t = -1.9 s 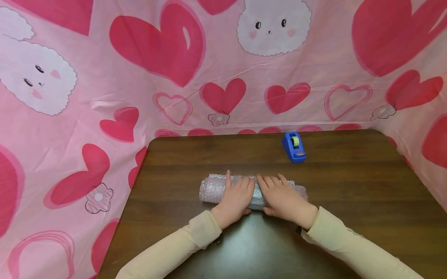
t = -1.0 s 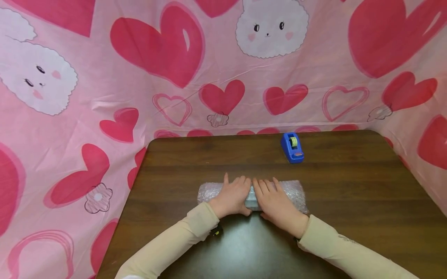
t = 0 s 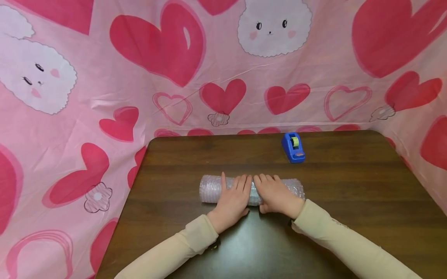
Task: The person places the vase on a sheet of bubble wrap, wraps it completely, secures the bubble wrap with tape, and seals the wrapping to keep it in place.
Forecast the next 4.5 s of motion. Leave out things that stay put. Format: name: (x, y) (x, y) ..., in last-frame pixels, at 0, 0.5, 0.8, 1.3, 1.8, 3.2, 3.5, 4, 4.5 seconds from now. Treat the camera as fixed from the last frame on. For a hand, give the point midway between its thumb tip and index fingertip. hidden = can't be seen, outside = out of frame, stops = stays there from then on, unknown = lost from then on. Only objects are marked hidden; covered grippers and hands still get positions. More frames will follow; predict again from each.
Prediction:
bubble-wrapped vase: (252, 191) (252, 195) stops
right hand: (258, 197) (257, 202) (258, 204) (259, 201) (259, 204) (261, 206) (261, 207) (260, 199) (258, 200)

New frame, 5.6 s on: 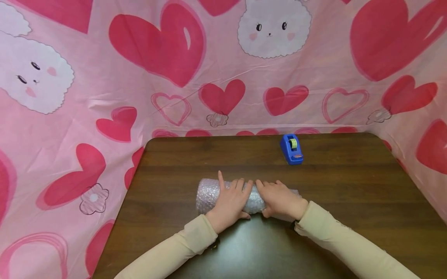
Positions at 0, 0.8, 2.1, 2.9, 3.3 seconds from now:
bubble-wrapped vase: (251, 200) (250, 204) (249, 192) (248, 189) (246, 184)
left hand: (252, 202) (251, 205) (248, 196) (241, 192) (237, 191)
right hand: (260, 203) (261, 207) (257, 187) (258, 190) (253, 183)

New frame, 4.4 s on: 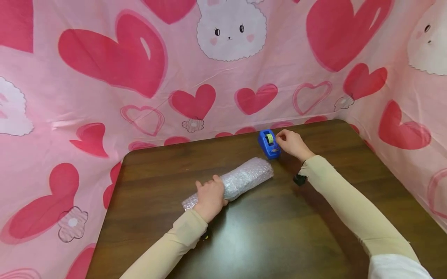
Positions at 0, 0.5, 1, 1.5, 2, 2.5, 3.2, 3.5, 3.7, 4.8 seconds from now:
strip of clear tape: hidden (271, 143) (272, 145) (273, 146) (274, 149) stops
right hand: (278, 138) (275, 146) (276, 148) (275, 147) (276, 147) (280, 152) stops

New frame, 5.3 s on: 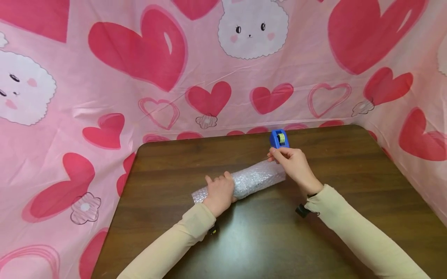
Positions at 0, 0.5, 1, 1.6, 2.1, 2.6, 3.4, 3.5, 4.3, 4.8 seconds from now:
strip of clear tape: (269, 152) (252, 167) (248, 178) (246, 179) (247, 179) (251, 171) (252, 191) (251, 192) stops
right hand: (270, 154) (253, 169) (250, 181) (249, 186) (250, 185) (254, 176) (254, 199) stops

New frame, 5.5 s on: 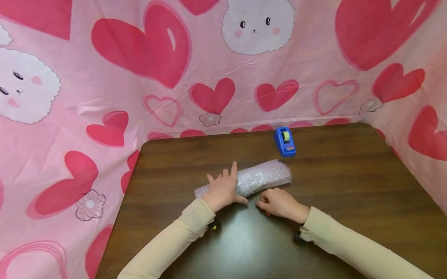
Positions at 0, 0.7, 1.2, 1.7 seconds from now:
left hand: (242, 183) (229, 184) (229, 192) (233, 197)
right hand: (262, 209) (271, 214) stops

